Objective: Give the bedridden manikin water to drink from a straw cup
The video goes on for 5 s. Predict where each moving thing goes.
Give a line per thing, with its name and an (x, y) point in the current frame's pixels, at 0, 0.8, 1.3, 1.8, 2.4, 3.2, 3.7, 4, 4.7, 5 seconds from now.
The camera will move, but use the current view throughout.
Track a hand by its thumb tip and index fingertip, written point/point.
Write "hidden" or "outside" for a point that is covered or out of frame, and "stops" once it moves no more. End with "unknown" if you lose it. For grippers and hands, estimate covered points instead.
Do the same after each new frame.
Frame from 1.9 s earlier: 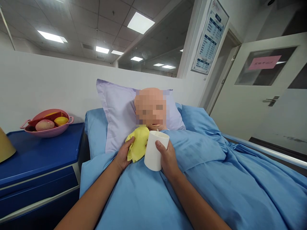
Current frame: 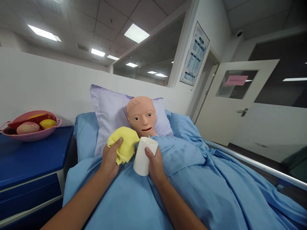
white cup with straw: (145, 156) (151, 155) stops
yellow cloth: (124, 144) (147, 128) (145, 126) (144, 133) (146, 132) (146, 132) (147, 130) (144, 131) (147, 127) (148, 127)
left hand: (124, 138)/(123, 135) (151, 139)/(156, 132) (152, 138)/(157, 133) (149, 143)/(156, 138) (149, 144)/(154, 139) (149, 144)/(153, 140) (150, 142)/(154, 138) (147, 140)/(152, 141) (150, 138)/(155, 138) (151, 138)/(154, 137)
right hand: (146, 147)/(146, 142) (156, 145)/(157, 142) stops

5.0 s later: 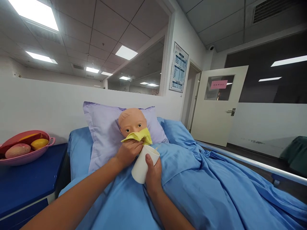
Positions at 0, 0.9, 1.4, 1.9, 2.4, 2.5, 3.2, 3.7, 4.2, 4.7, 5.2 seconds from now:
white cup with straw: (145, 164) (138, 168) (137, 168) (137, 167) (139, 166) (139, 166) (139, 164) (138, 165) (138, 166) (139, 167) (144, 164)
yellow cloth: (139, 137) (118, 165) (117, 166) (117, 166) (117, 166) (117, 166) (117, 166) (117, 166) (117, 167) (119, 165) (136, 129)
left hand: (143, 147)/(145, 146) (118, 166)/(119, 159) (117, 167)/(117, 159) (117, 166)/(117, 159) (117, 166)/(116, 159) (117, 166)/(116, 160) (117, 166)/(117, 160) (117, 166)/(117, 159) (116, 166)/(116, 160) (117, 163)/(118, 157) (132, 137)/(134, 130)
right hand: (147, 153)/(148, 151) (137, 158)/(140, 153) (134, 158)/(137, 153) (136, 156)/(137, 152) (140, 153)/(139, 151) (140, 152)/(139, 151) (141, 151)/(139, 151) (141, 152)/(138, 151) (140, 152)/(138, 152) (140, 153)/(138, 152) (147, 151)/(147, 150)

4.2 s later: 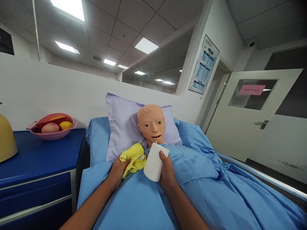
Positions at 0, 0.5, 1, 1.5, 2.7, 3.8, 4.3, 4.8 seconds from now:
white cup with straw: (155, 162) (156, 163) (161, 162) (164, 161) (164, 160) (163, 160) (128, 152) (97, 145)
yellow cloth: (133, 158) (135, 157) (159, 126) (156, 138) (155, 140) (147, 145) (68, 144) (17, 163)
left hand: (133, 158)/(132, 152) (134, 155)/(134, 150) (154, 133)/(158, 127) (158, 150)/(162, 146) (157, 150)/(160, 149) (138, 148)/(148, 148) (67, 135)/(73, 138) (13, 154)/(29, 155)
right hand: (160, 150)/(155, 149) (159, 151)/(155, 149) (168, 150)/(164, 148) (173, 149)/(167, 148) (172, 149)/(166, 148) (169, 150)/(165, 149) unknown

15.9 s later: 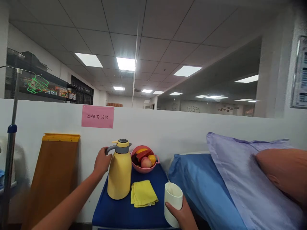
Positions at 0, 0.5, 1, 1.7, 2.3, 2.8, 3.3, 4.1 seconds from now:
white cup with straw: (173, 204) (162, 216) outside outside outside outside outside outside
yellow thermos jug: (120, 171) (117, 175) (94, 201) (137, 228) outside outside outside outside
left hand: (110, 153)/(109, 148) (115, 151)/(115, 153) (117, 153)/(120, 144) (160, 177)/(184, 169) (233, 201)/(247, 209) (215, 201)/(227, 218) unknown
right hand: (168, 198)/(173, 189) (157, 210)/(161, 193) outside outside outside outside outside outside

